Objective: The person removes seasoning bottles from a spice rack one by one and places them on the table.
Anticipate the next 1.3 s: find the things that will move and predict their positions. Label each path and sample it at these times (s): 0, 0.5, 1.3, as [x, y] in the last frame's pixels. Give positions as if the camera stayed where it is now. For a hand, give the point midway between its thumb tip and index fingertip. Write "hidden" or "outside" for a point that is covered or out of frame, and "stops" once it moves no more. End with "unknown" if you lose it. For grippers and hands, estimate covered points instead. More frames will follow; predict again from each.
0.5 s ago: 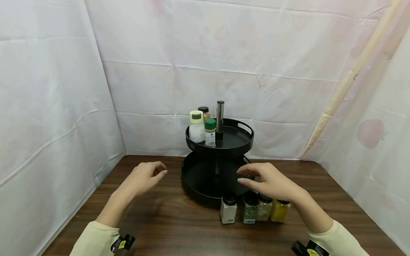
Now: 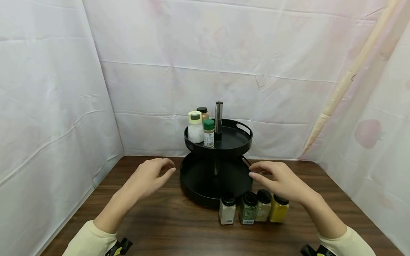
left hand: [173, 170] [186, 151] [205, 123]
right hand: [249, 174] [258, 175] [263, 169]

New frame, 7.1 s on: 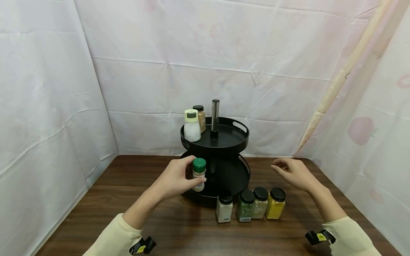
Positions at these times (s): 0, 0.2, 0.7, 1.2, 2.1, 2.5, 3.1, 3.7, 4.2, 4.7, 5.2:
small green-capped spice bottle: [199, 174] [199, 178] [200, 186] [202, 193] [204, 201] [205, 204] [204, 208] stops
left hand: [203, 176] [202, 179] [203, 188] [205, 195] [206, 204] [206, 208] [206, 212] [205, 214] [205, 209] [204, 196] [203, 191]

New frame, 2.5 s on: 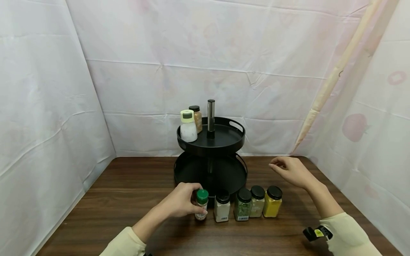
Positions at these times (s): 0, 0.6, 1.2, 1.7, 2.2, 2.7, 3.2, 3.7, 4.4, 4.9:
left hand: [203, 208] [203, 212] [203, 213] [202, 208] [201, 195] [200, 190] [195, 180] [192, 169] [189, 146] [183, 130]

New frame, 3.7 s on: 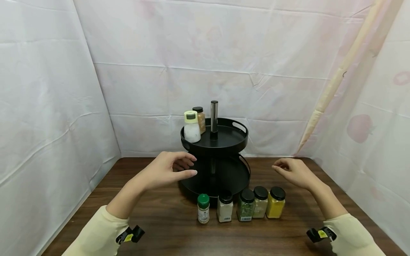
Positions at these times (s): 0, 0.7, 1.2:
left hand: [195, 168] [192, 146] [186, 130]

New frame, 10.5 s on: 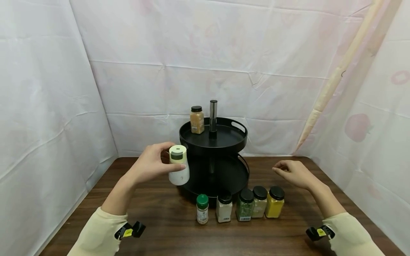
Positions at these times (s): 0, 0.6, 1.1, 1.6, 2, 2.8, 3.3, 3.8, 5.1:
white shaker with pale green top: [179, 165] [178, 168] [177, 170] [177, 174] [177, 177] [179, 185] [178, 190] [179, 196] [185, 205]
left hand: [183, 160] [182, 163] [180, 167] [180, 170] [180, 173] [181, 182] [180, 187] [182, 194] [187, 204]

